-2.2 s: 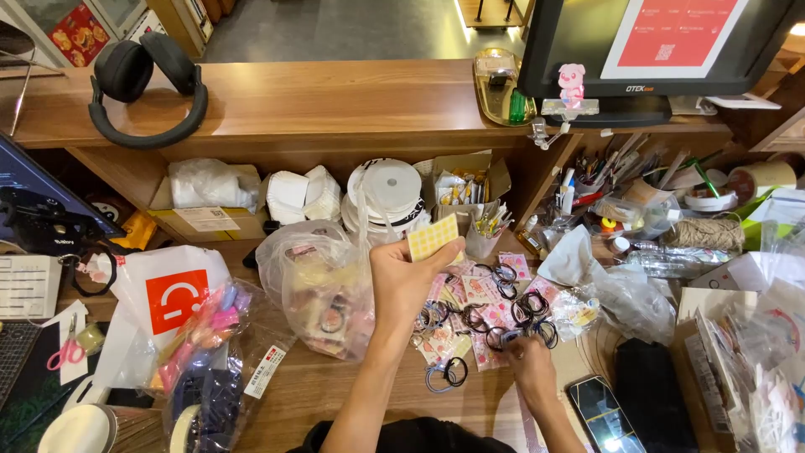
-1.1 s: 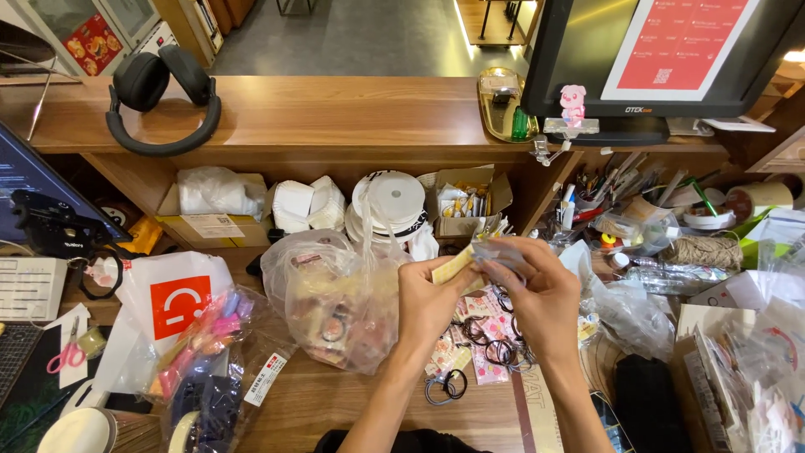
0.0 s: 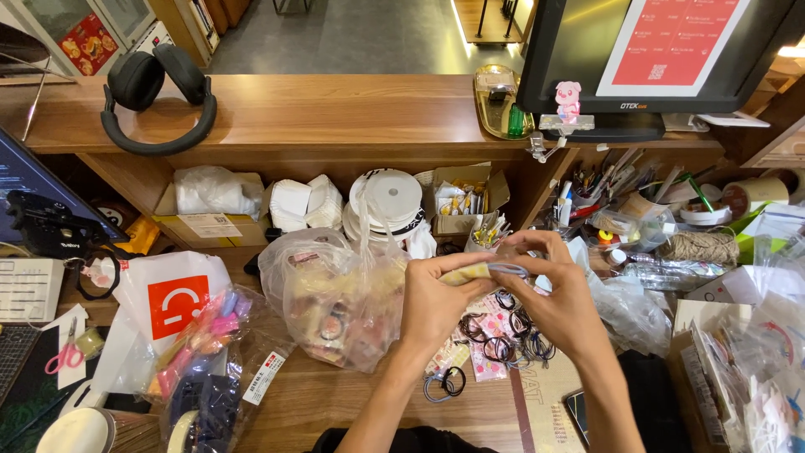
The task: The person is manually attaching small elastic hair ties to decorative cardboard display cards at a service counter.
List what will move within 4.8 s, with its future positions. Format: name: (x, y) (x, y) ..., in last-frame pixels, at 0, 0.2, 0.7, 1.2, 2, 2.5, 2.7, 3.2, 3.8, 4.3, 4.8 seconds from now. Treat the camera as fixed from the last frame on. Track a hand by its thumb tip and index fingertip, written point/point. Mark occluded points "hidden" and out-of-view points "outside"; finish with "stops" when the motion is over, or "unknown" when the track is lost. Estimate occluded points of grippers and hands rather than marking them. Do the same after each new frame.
yellow checkered packet: (467, 273) (470, 273) (492, 256) (497, 251) (494, 249) (487, 267) (483, 265) (487, 264) (487, 261) (473, 273) (354, 295)
left hand: (515, 290)/(505, 255) (510, 290)/(499, 258) (510, 262)/(500, 245) (496, 256)/(489, 233) (479, 246)/(469, 237) (506, 272)/(491, 249) (484, 262)/(478, 247) (496, 269)/(481, 249) (490, 253)/(483, 248) (498, 263)/(485, 253) (355, 272)/(351, 300)
right hand: (492, 274)/(489, 265) (489, 291)/(484, 277) (502, 247)/(487, 249) (504, 255)/(488, 243) (487, 270)/(486, 248) (509, 259)/(525, 233) (524, 248)/(526, 234) (519, 251)/(520, 246) (515, 248)/(520, 242) (490, 264)/(494, 263) (498, 314)/(495, 325)

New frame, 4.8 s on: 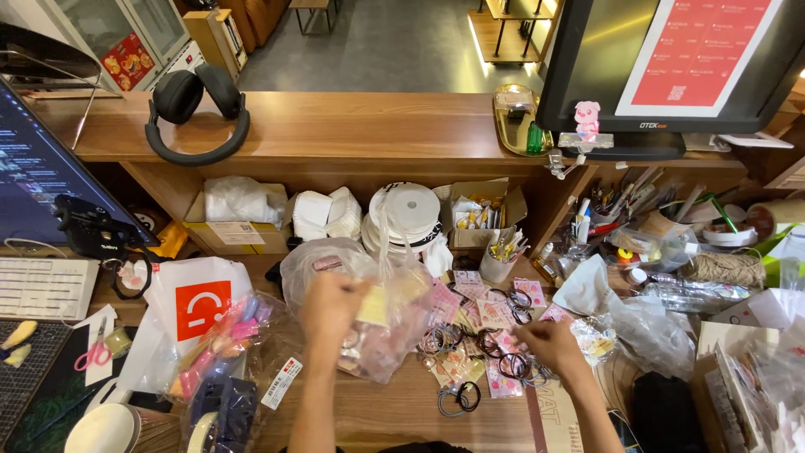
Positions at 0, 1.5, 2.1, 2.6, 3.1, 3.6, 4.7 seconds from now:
yellow checkered packet: hidden hidden (482, 302) (518, 247) (516, 284) (491, 288) (489, 308)
brown and gray hair ties: (531, 340) (549, 327) (564, 312) (619, 257) (557, 278) (511, 281) (512, 284)
left hand: (374, 282)/(369, 309) (458, 340)/(470, 356) (484, 309)/(483, 314) (514, 263)/(502, 247) (514, 294)/(497, 251) (503, 289)/(487, 250) (479, 312)/(482, 279)
right hand: (513, 330)/(510, 340) (540, 324)/(550, 333) (570, 321)/(565, 313) (596, 271)/(601, 258) (546, 282)/(549, 268) (509, 293)/(508, 280) (517, 289)/(515, 284)

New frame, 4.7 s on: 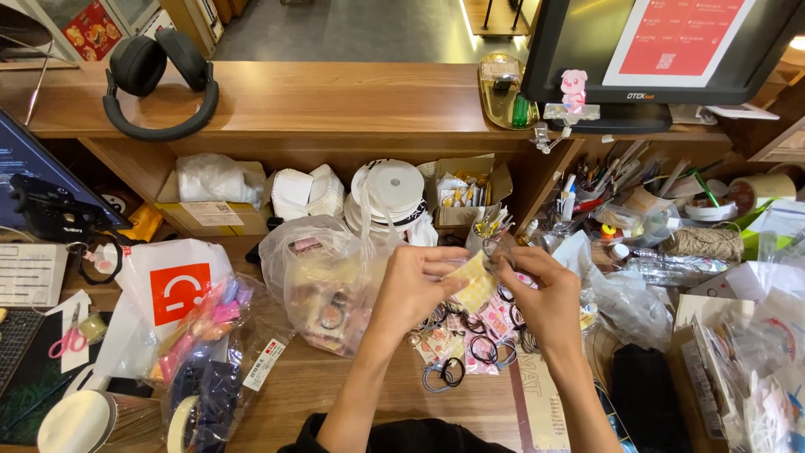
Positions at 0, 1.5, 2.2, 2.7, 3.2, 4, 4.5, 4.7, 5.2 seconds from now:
yellow checkered packet: (472, 283) (448, 254) (457, 255) (462, 262) (475, 265) (473, 265) (484, 246) (494, 249) (494, 249)
brown and gray hair ties: (496, 258) (469, 257) (501, 238) (509, 250) (510, 252) (507, 266) hidden hidden hidden
left hand: (462, 287)/(465, 254) (474, 266)/(471, 254) (478, 253)/(476, 271) (478, 259)/(481, 256) (491, 270)/(476, 236) (515, 278)/(509, 242) (489, 251)/(481, 236) (495, 257)/(487, 241) (490, 245)/(488, 236)
right hand: (500, 263)/(498, 258) (469, 266)/(471, 250) (482, 259)/(493, 253) (489, 263)/(498, 260) (490, 260)/(499, 248) (489, 258)/(485, 256) (499, 252)/(487, 252) (486, 263)/(478, 253) (485, 273)/(484, 253)

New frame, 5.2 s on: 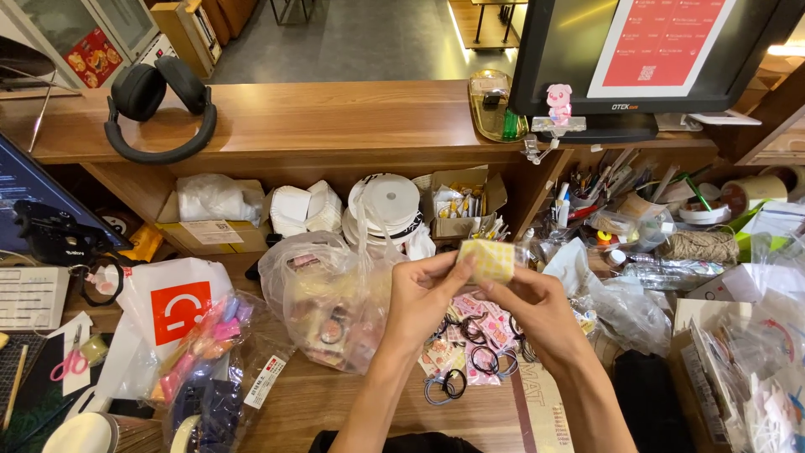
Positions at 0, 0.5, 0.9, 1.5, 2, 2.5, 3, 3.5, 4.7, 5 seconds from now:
yellow checkered packet: (485, 260) (479, 268) (478, 263) (479, 259) (481, 261) (477, 264) (463, 274) (438, 308) (304, 263) hidden
left hand: (480, 257)/(479, 248) (492, 283)/(479, 260) (483, 266)/(478, 259) (487, 261)/(480, 250) (487, 261)/(477, 244) (479, 252)/(477, 249) (487, 264)/(474, 259) (397, 293)/(404, 308) (337, 275)/(339, 277) (438, 330)/(438, 336)
right hand: (478, 284)/(476, 265) (502, 260)/(525, 228) (511, 254)/(517, 241) (514, 251)/(514, 247) (508, 253)/(513, 248) (504, 255)/(510, 249) (483, 267)/(486, 269) (454, 300)/(453, 297) (471, 372)/(475, 373) (491, 334)/(494, 338)

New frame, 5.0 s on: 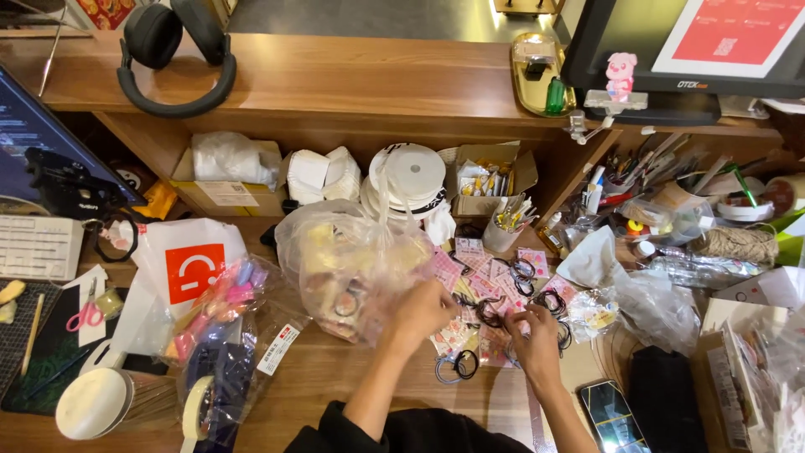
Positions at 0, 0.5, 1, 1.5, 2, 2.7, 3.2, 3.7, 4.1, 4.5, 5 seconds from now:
pink checkered packet: hidden hidden (475, 285) (470, 287) (458, 282) (478, 272) (479, 256) (489, 265) stops
dark brown hair ties: (489, 313) (487, 312) (478, 271) (524, 263) (517, 278) (495, 287) (496, 280) (499, 288) (498, 289) (501, 290) (506, 287)
left hand: (459, 314)/(458, 321) (458, 305)/(455, 317) (485, 274)/(483, 264) (472, 295)/(463, 268) (460, 284)/(447, 244) (487, 278)/(483, 248) (501, 259)/(489, 250) (512, 268)/(505, 256) (506, 266)/(501, 254) (501, 262)/(500, 251) (498, 264)/(497, 254)
right hand: (507, 319)/(509, 324) (501, 312)/(499, 316) (503, 266)/(497, 259) (552, 265)/(540, 268) (512, 285)/(515, 275) (491, 283)/(501, 254) (492, 275)/(501, 257) (505, 279)/(505, 258) (503, 281)/(505, 258) (497, 284)/(501, 261) (510, 278)/(511, 258)

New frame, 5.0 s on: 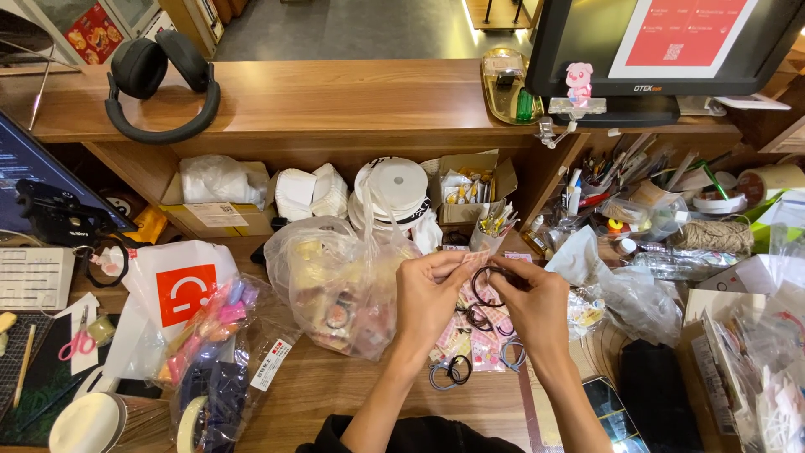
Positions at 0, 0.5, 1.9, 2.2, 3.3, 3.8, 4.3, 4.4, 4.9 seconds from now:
pink checkered packet: (470, 263) (460, 268) (454, 269) (461, 272) (486, 274) (491, 278) (487, 273) (488, 278) (486, 267)
dark brown hair ties: (489, 286) (499, 289) (492, 266) (486, 262) hidden hidden hidden hidden hidden
left hand: (477, 262)/(476, 253) (483, 277)/(473, 249) (486, 282)/(475, 253) (486, 283)/(479, 251) (490, 280)/(488, 261) (493, 288)/(497, 260) (492, 287)/(485, 260) (489, 281)/(486, 263) (491, 273)/(483, 258)
right hand: (492, 277)/(492, 258) (494, 284)/(488, 267) (482, 263)/(486, 258) (505, 294)/(480, 267) (479, 290)/(475, 286) (478, 291)/(471, 280) (502, 261)/(524, 227) (500, 262)/(518, 231) (519, 245)/(511, 252)

